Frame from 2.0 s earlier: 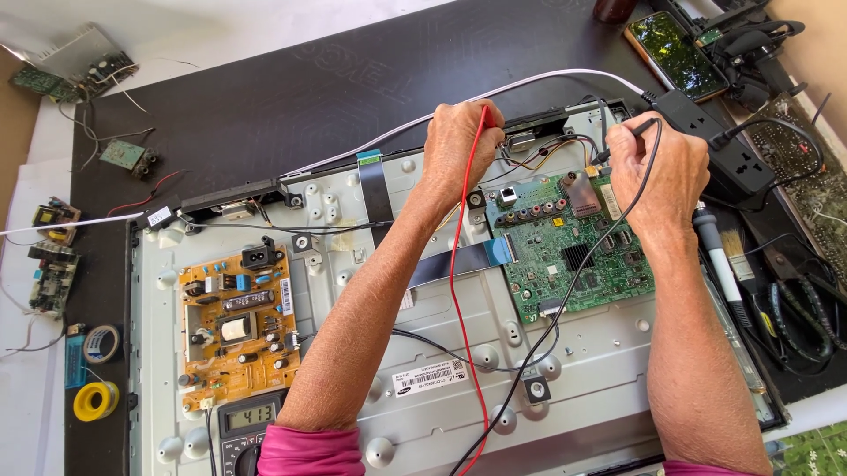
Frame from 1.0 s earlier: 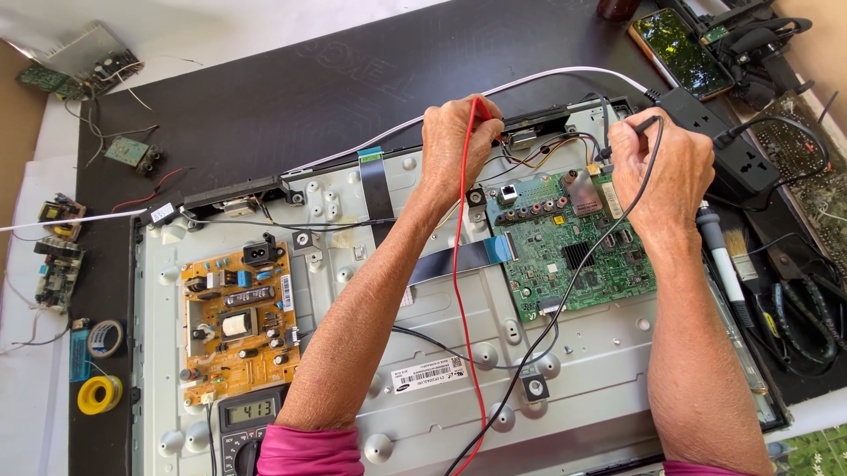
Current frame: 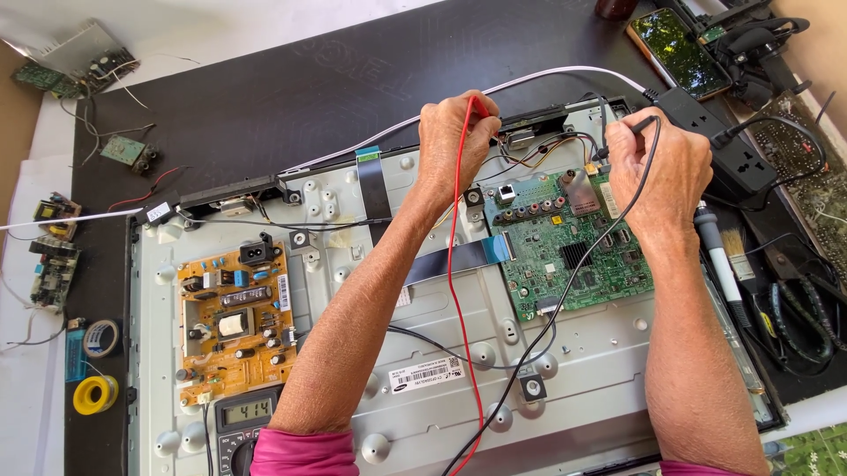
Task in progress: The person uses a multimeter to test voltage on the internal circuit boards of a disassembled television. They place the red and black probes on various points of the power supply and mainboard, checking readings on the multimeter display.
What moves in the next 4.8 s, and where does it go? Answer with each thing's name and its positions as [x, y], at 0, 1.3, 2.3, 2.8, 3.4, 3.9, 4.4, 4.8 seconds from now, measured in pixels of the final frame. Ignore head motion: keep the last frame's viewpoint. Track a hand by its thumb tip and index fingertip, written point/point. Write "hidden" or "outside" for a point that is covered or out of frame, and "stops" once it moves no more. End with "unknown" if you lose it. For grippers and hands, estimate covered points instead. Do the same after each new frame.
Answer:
black multimeter probe: [626, 136] [626, 135] [624, 135] [627, 136] [625, 138] [635, 134] [652, 130] [643, 138]
right hand: [625, 129]/[622, 139] [626, 127]/[622, 139] [625, 132]/[617, 139] [629, 129]/[626, 139] [628, 130]/[625, 138] [635, 128]/[632, 137] [654, 120]/[646, 130] [645, 126]/[643, 134]

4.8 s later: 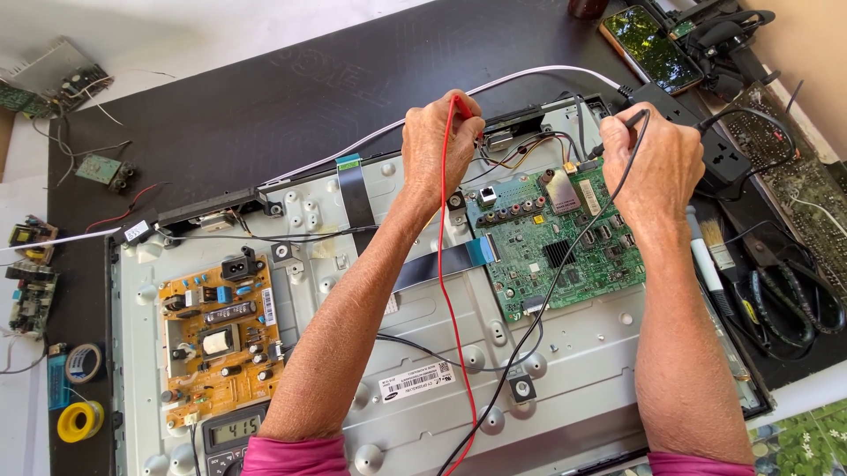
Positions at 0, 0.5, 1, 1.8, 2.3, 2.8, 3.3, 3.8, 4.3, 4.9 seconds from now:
red multimeter probe: [463, 108] [496, 100] [573, 133] [570, 133] [567, 131] [566, 129] [566, 129] [567, 130] [567, 132] [548, 127]
left hand: [472, 128]/[477, 127] [509, 115]/[513, 113] [574, 153]/[578, 154] [582, 153]/[581, 150] [579, 153]/[580, 149] [568, 154]/[574, 152] [568, 155]/[575, 152] [569, 153]/[575, 152] [569, 154]/[575, 153] [562, 143]/[559, 142]
right hand: [618, 122]/[617, 130] [631, 117]/[625, 131] [623, 117]/[625, 131] [616, 117]/[622, 128] [618, 116]/[623, 128] [619, 117]/[621, 129] [618, 116]/[620, 130] [618, 117]/[619, 129] [619, 119]/[620, 131] [597, 122]/[603, 133]

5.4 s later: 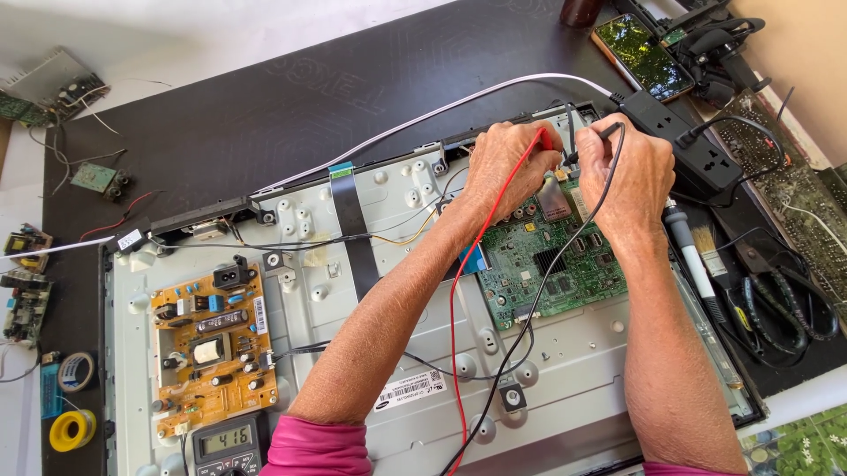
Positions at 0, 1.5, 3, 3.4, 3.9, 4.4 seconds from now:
red multimeter probe: [547, 139] [546, 139] [468, 116] [465, 119] stops
black multimeter probe: [594, 141] [591, 143] [533, 146] [529, 150] [507, 159] [506, 158]
left hand: [557, 157]/[552, 156] [557, 158]/[553, 155] [475, 131]/[478, 131] stops
right hand: [587, 127]/[592, 136] [585, 132]/[592, 142] [526, 145]/[520, 141] [521, 145]/[513, 140] [499, 161]/[493, 151] [499, 156]/[494, 149]

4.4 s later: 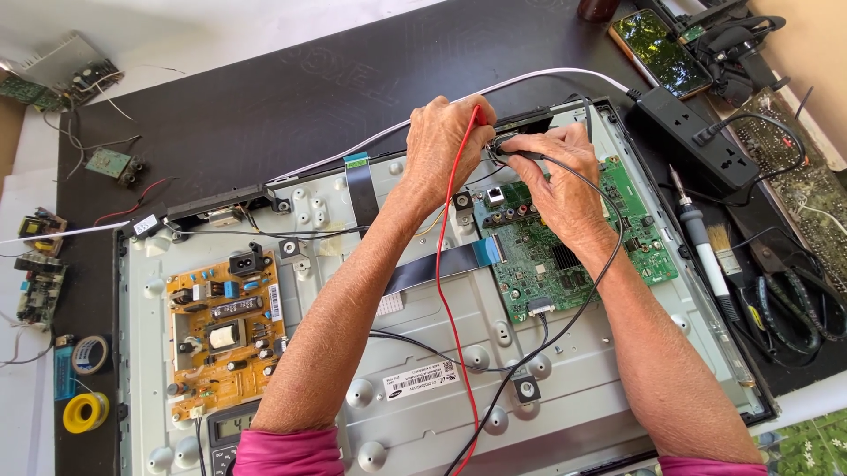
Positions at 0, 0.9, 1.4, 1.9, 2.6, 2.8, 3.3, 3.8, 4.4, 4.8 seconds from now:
red multimeter probe: [480, 116] [481, 117] [476, 117] [478, 117] [477, 119] [477, 120] [395, 142] [306, 223] [199, 392] outside
black multimeter probe: [519, 152] [527, 147] [525, 145] [560, 133] [564, 140] [554, 143] [521, 144] [522, 149] [523, 143] [545, 133]
left hand: [493, 129]/[495, 123] [492, 131]/[495, 126] [492, 130]/[491, 123] [491, 131]/[490, 124] [487, 130]/[489, 124] [486, 130]/[488, 124] [413, 156]/[415, 154] [324, 224]/[323, 221] [195, 401]/[193, 383] outside/[291, 466]
right hand: [512, 150]/[507, 143] [520, 146]/[511, 137] [519, 146]/[511, 136] [552, 118]/[544, 122] [555, 124]/[547, 131] [541, 132]/[533, 133] [511, 147]/[509, 140] [514, 151]/[510, 145] [518, 144]/[511, 137] [535, 129]/[524, 125]

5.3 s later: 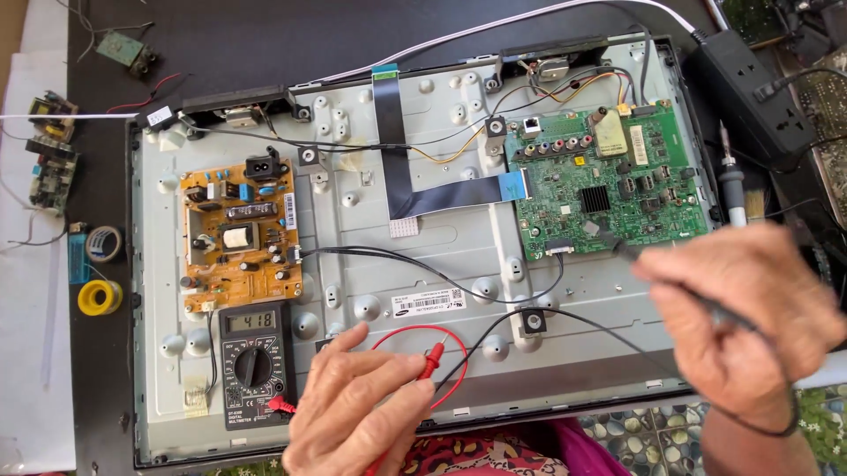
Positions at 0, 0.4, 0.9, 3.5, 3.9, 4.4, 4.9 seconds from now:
red multimeter probe: [421, 377] [462, 354] [414, 344] [265, 267] stops
black multimeter probe: [675, 282] [612, 293] [618, 283] [644, 200] [638, 210] [645, 226] [650, 260]
left hand: [425, 399]/[432, 388] [469, 366]/[473, 365] [418, 365]/[417, 351] [284, 265]/[286, 260] stops
right hand: [659, 277]/[642, 260] [604, 292]/[603, 282] [615, 279]/[609, 270] [686, 222]/[660, 211] [682, 222]/[663, 208] [688, 236]/[671, 225] [650, 249]/[647, 248]

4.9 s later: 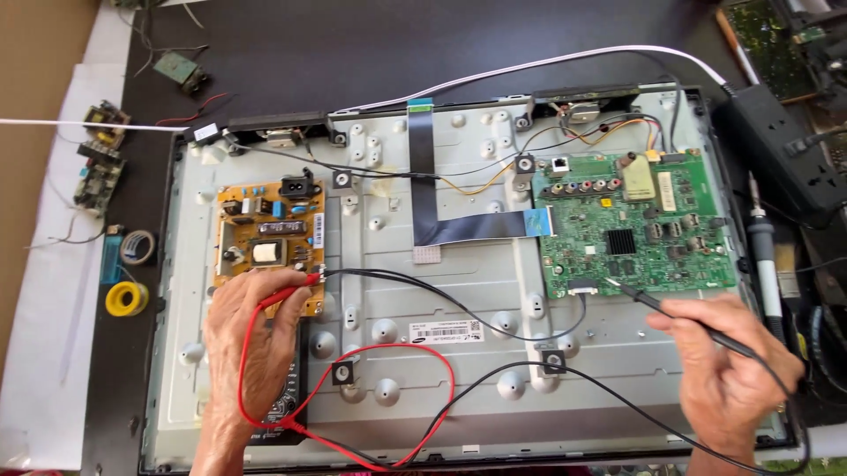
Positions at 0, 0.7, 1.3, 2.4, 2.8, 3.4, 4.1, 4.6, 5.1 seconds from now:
red multimeter probe: [294, 288] [292, 294] [297, 294] [298, 291] [297, 280] [297, 277] [298, 284] [132, 379] outside
black multimeter probe: [678, 316] [639, 322] [651, 316] [651, 311] [652, 308] [650, 305] [624, 183] [603, 87] hidden
left hand: [309, 289]/[307, 283] [307, 290]/[304, 287] [315, 287]/[307, 289] [313, 285]/[305, 287] [316, 278]/[305, 280] [317, 279]/[307, 281] [318, 281]/[307, 281] [146, 383]/[146, 360] outside
right hand: [678, 305]/[674, 304] [636, 311]/[629, 311] [646, 302]/[638, 299] [642, 304]/[637, 292] [647, 297]/[642, 297] [651, 300]/[643, 299] unknown

